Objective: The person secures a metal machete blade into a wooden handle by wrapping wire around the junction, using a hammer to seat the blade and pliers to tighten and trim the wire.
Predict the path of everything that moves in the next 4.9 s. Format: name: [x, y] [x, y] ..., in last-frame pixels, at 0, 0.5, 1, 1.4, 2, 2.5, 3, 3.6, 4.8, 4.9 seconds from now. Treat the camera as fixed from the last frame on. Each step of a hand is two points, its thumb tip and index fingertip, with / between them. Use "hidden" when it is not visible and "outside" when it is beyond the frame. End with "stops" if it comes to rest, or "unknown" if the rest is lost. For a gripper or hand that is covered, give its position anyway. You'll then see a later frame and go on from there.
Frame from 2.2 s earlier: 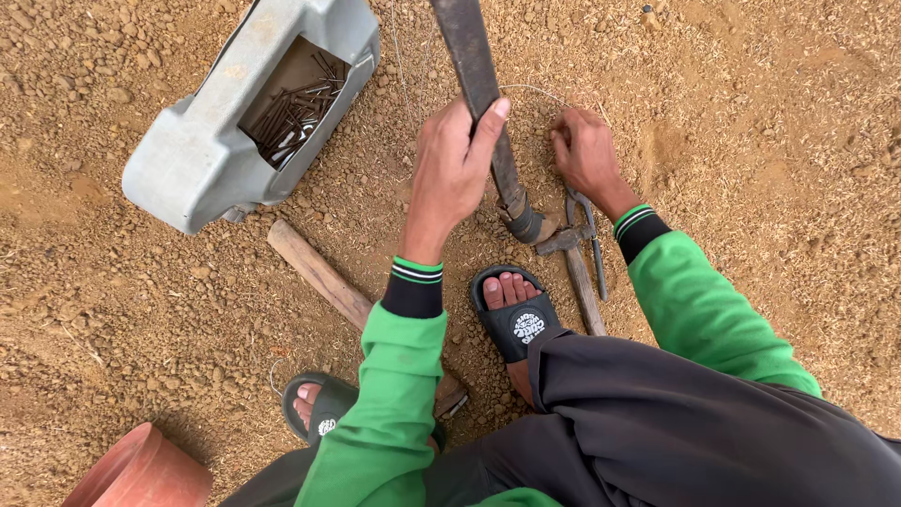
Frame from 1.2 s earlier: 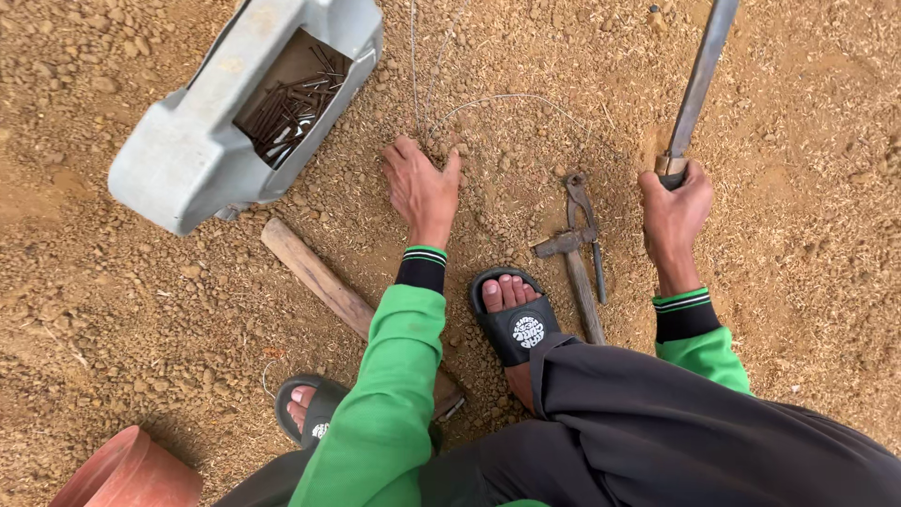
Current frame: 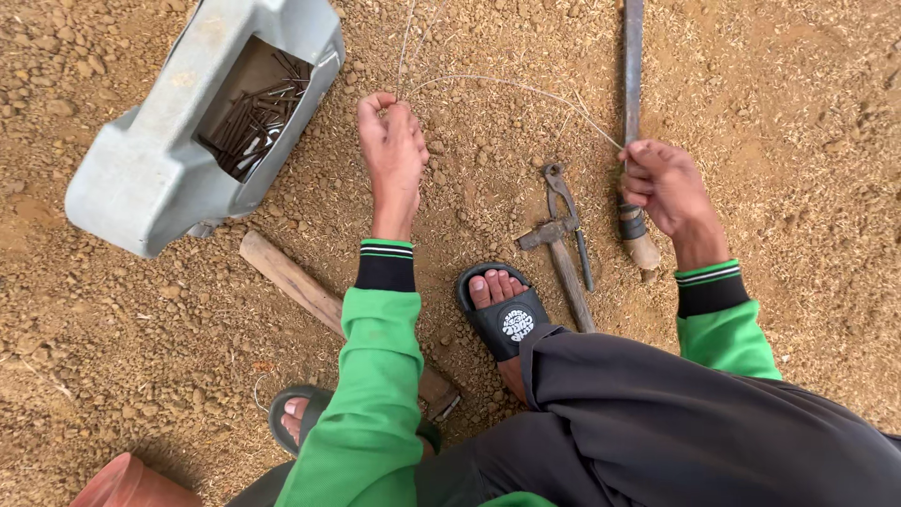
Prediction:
pincer pliers with black and yellow handles: [567, 215] [567, 215] [567, 215] [567, 215] [575, 200] [586, 218] [616, 198] [649, 148] [613, 190] [619, 195]
wire hanger with rusty hook: [405, 93] [448, 90] [497, 113] [484, 103] [446, 107] [458, 121] [471, 122] [497, 118] [468, 108] [462, 108]
left hand: [404, 104]/[398, 99] [395, 84]/[386, 89] [404, 86]/[396, 96] [445, 100]/[450, 106] [446, 103]/[453, 101] [468, 105]/[474, 105] [484, 111]/[482, 105] [506, 103]/[514, 86] [533, 62]/[546, 41] [530, 58]/[544, 32]
right hand: [632, 145]/[620, 154] [705, 221]/[688, 183] [770, 279]/[761, 238] [896, 185]/[899, 173] [569, 241]/[598, 221] [584, 224]/[588, 232] [609, 227]/[614, 221] [675, 213]/[657, 190] [710, 256]/[658, 230] [727, 255]/[668, 232]

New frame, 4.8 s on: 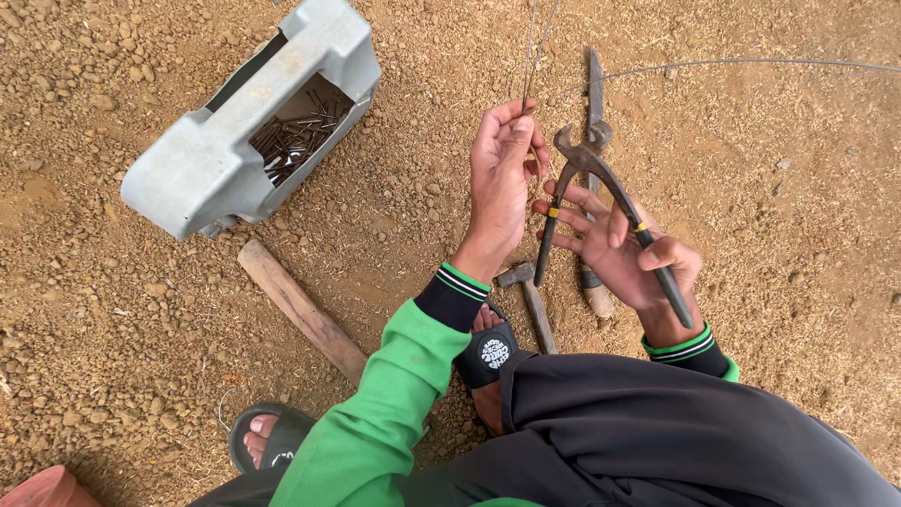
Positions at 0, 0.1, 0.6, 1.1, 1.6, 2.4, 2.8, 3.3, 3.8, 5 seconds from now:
pincer pliers with black and yellow handles: [594, 190] [600, 189] [654, 188] [619, 138] [569, 165] [564, 156] [579, 152] [571, 153] [555, 154] [572, 234]
wire hanger with rusty hook: [527, 101] [527, 98] [481, 58] [416, 10] [463, 21] [488, 37] [489, 36] [477, 39] [472, 44] [555, 139]
left hand: [526, 122]/[535, 111] [525, 118]/[535, 104] [479, 78]/[489, 66] [418, 27]/[429, 18] [448, 51]/[466, 30] [477, 62]/[493, 43] [477, 63]/[487, 39] [458, 65]/[477, 38] [453, 62]/[474, 47] [593, 330]/[645, 224]
right hand: [650, 266]/[615, 245] [663, 261]/[623, 243] [738, 255]/[694, 245] [735, 176]/[692, 171] [727, 224]/[685, 208] [688, 204]/[665, 203] [684, 182]/[675, 191] [677, 177]/[665, 182] [642, 116]/[610, 173] [577, 260]/[581, 239]

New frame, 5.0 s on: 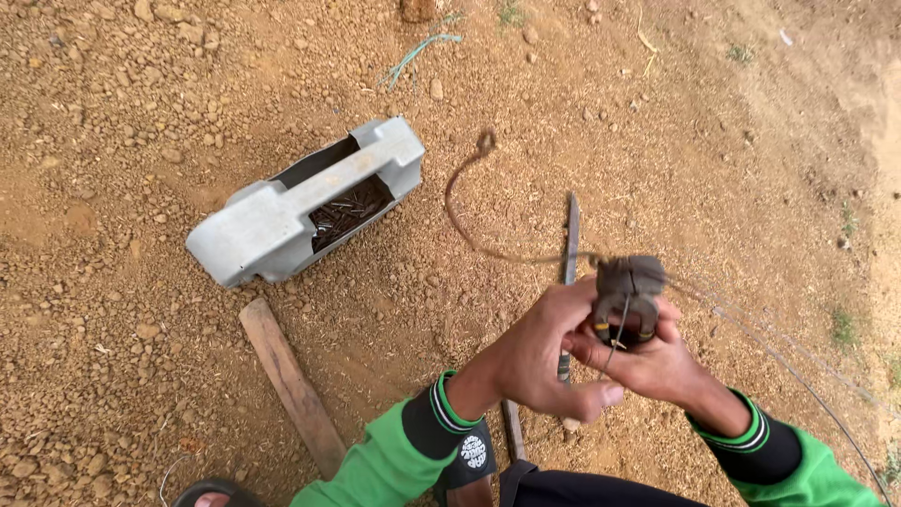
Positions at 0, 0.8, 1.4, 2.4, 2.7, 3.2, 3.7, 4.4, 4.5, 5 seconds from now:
pincer pliers with black and yellow handles: [626, 303] [631, 351] [631, 311] [622, 301] [620, 302] [616, 304] [613, 304] [650, 276] [665, 259] [630, 249]
wire hanger with rusty hook: [563, 258] [559, 348] [551, 305] [550, 287] [550, 290] [548, 290] [545, 290] [611, 226] [640, 190] [638, 140]
left hand: [609, 393]/[642, 319] [593, 380]/[588, 288] [587, 316]/[585, 298] [585, 299]/[582, 287] [582, 302]/[582, 288] [579, 302]/[579, 283] [569, 299]/[571, 284] [563, 316]/[624, 268] [563, 317]/[632, 288] [548, 293]/[621, 280]
right hand: [575, 352]/[578, 335] [574, 377]/[595, 375] [614, 340]/[594, 344] [599, 325]/[588, 329] [602, 329]/[588, 331] [603, 333]/[593, 340] [605, 330]/[586, 339] [576, 338]/[596, 339] [579, 330]/[592, 332] [553, 317]/[561, 320]

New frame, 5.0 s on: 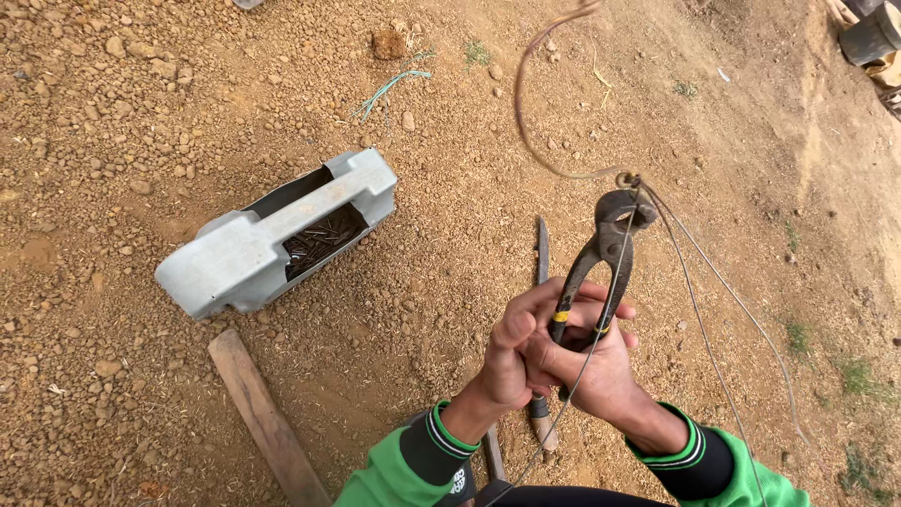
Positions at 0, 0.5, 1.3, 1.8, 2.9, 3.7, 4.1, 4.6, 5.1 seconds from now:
pincer pliers with black and yellow handles: [598, 275] [584, 275] [629, 269] [586, 336] [554, 375] [587, 291] [621, 221] [550, 280] [522, 303]
wire hanger with rusty hook: [598, 173] [584, 175] [655, 161] [520, 310] [478, 299] [450, 229] [466, 226] [444, 207] [456, 213]
left hand: [522, 320]/[591, 305] [526, 328]/[556, 323] [547, 315]/[574, 302] [557, 339]/[554, 261] [507, 293]/[522, 268] [467, 222]/[485, 221] [485, 219]/[498, 227] [454, 204]/[467, 196] [473, 209]/[480, 192]
right hand: [530, 343]/[538, 346] [512, 347]/[522, 355] [526, 344]/[530, 345] [514, 395]/[533, 393] [549, 400]/[502, 408] [574, 335]/[563, 334] [577, 266]/[578, 263] [547, 307]/[547, 315] [513, 310]/[514, 328]

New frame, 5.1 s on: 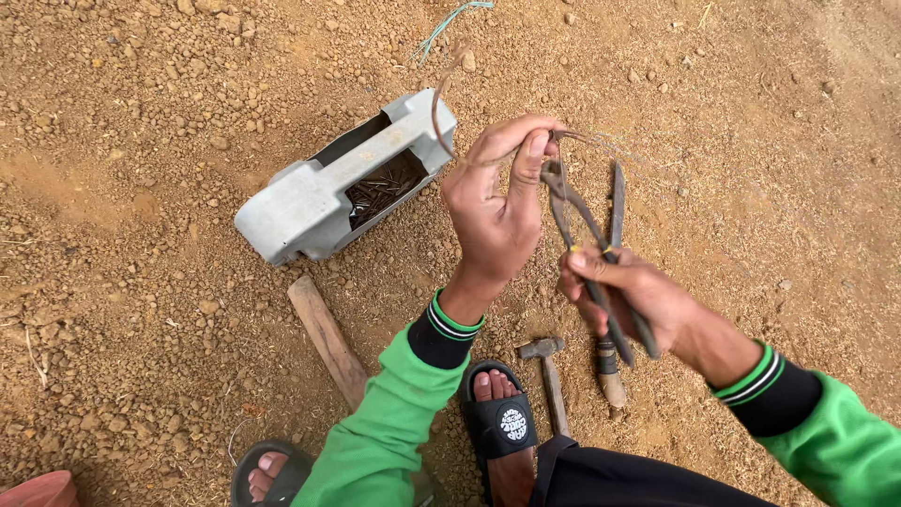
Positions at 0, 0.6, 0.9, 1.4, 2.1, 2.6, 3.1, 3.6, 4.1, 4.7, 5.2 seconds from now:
machete with wooden handle: [615, 246] [615, 246] [615, 246] [615, 246] [615, 246] [615, 246] [615, 246] [615, 246] [615, 246] [693, 234] [812, 229]
pincer pliers with black and yellow handles: [588, 246] [586, 281] [570, 293] [742, 118] [619, 285] [700, 294] [690, 307] [664, 358] [690, 366] stops
wire hanger with rusty hook: [521, 145] [520, 157] [474, 144] [526, 153] [446, 108] [384, 179] stops
thin strand of wire: hidden hidden hidden hidden hidden hidden [607, 323] [613, 287] [621, 327] [703, 391] [672, 285]
left hand: [540, 140]/[548, 121] [538, 151]/[544, 133] [497, 134]/[501, 115] [523, 139]/[537, 144] [454, 109]/[456, 94] [498, 158]/[445, 127] [604, 332]/[590, 327] [591, 297]/[586, 302] [592, 336]/[593, 328] [606, 349]/[576, 323] [591, 292]/[566, 279]
right hand: [578, 254]/[578, 273] [566, 269]/[563, 295] [553, 288]/[550, 307] [695, 156]/[711, 159] [585, 304]/[599, 321] [657, 307]/[653, 314] [650, 313]/[636, 314] [641, 364]/[665, 367] [670, 319]/[659, 306] [723, 396]/[709, 390] [717, 327]/[711, 318]

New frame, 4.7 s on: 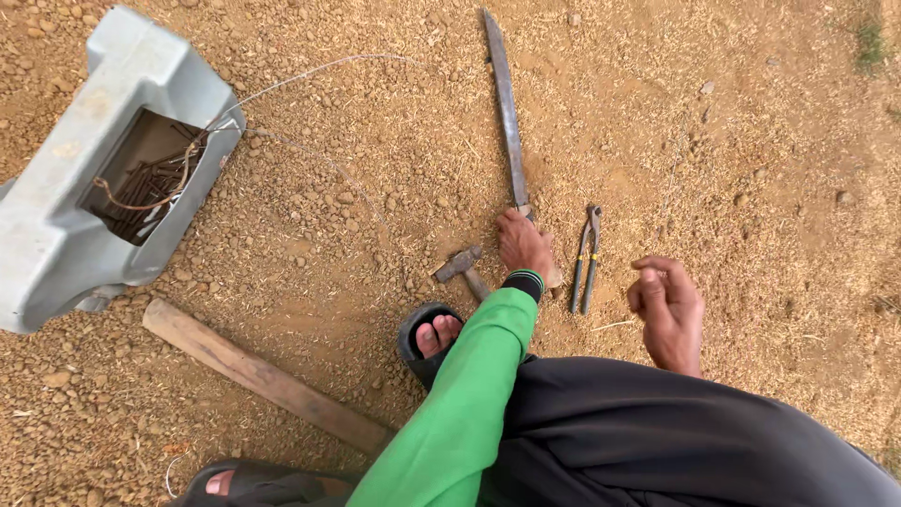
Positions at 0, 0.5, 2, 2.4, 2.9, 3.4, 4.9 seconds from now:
machete with wooden handle: [512, 148] [487, 136] [104, 250] [163, 263] [176, 242] [458, 259] outside
thin strand of wire: [633, 268] [558, 176] outside outside [296, 487] [311, 497] outside
left hand: [546, 232]/[508, 216] [485, 204]/[456, 196] unknown
right hand: [654, 268]/[640, 264] [619, 212]/[614, 201] [412, 436]/[398, 456] [418, 438]/[408, 452] [387, 438]/[387, 429] [406, 397]/[383, 368] [409, 415]/[437, 313]

